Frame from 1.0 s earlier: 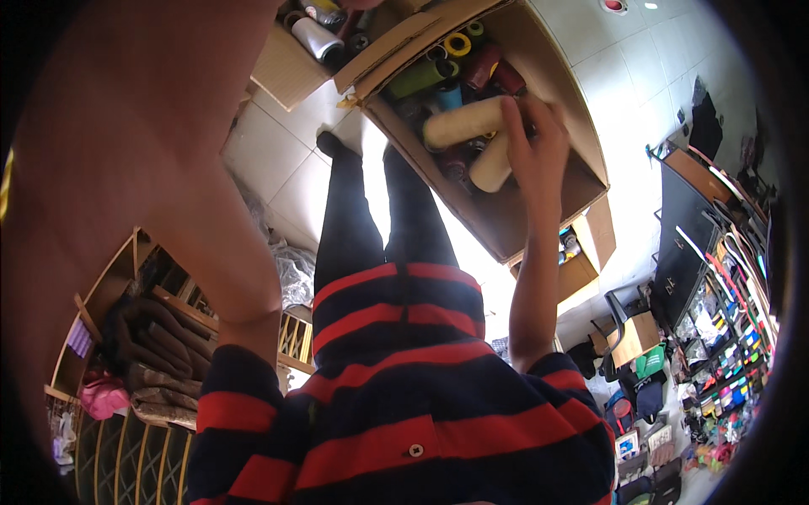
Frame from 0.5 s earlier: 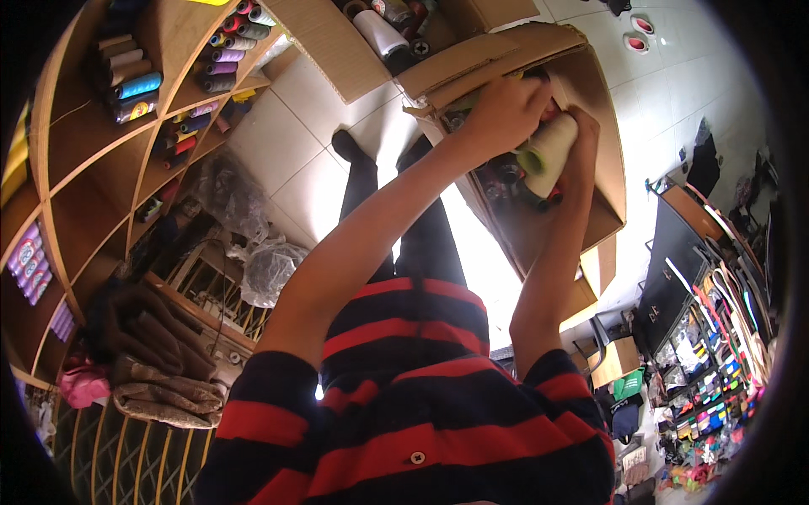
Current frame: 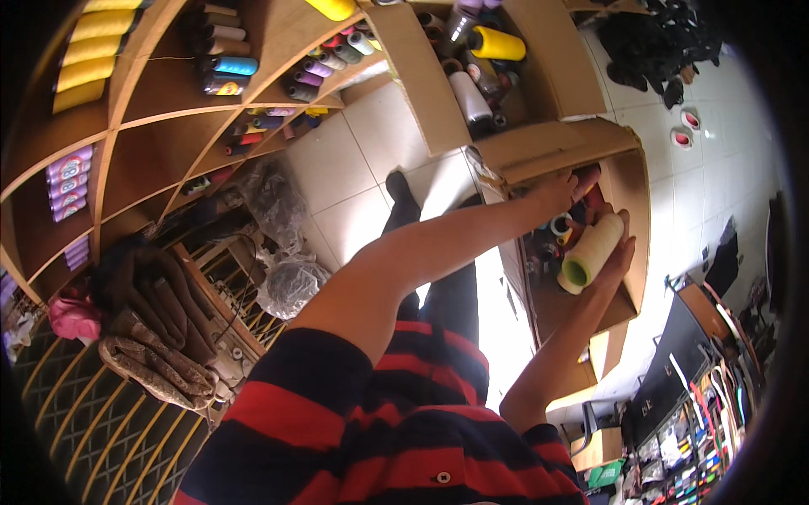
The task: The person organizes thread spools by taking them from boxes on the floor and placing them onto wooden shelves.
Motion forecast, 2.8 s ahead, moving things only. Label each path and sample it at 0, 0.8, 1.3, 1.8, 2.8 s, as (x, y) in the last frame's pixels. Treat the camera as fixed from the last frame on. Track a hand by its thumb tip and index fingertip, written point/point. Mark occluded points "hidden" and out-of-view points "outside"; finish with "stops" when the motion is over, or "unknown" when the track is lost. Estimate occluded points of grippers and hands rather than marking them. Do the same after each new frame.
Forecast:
cream thread spool with green core: (593, 250) (536, 254) (327, 212) (295, 43) outside
beige thread spool with dark core: (569, 280) (452, 240) (302, 198) (332, 53) (306, 4)
green thread spool: hidden (473, 185) (294, 168) (291, 53) (263, 4)
left hand: (561, 209)/(565, 200) (448, 167)/(477, 155) (250, 122)/(241, 96) (283, 54)/(271, 50) (253, 6)/outside
right hand: (637, 241)/(618, 225) (594, 236)/(575, 191) (348, 162)/(326, 143) (295, 12)/(314, 5) outside

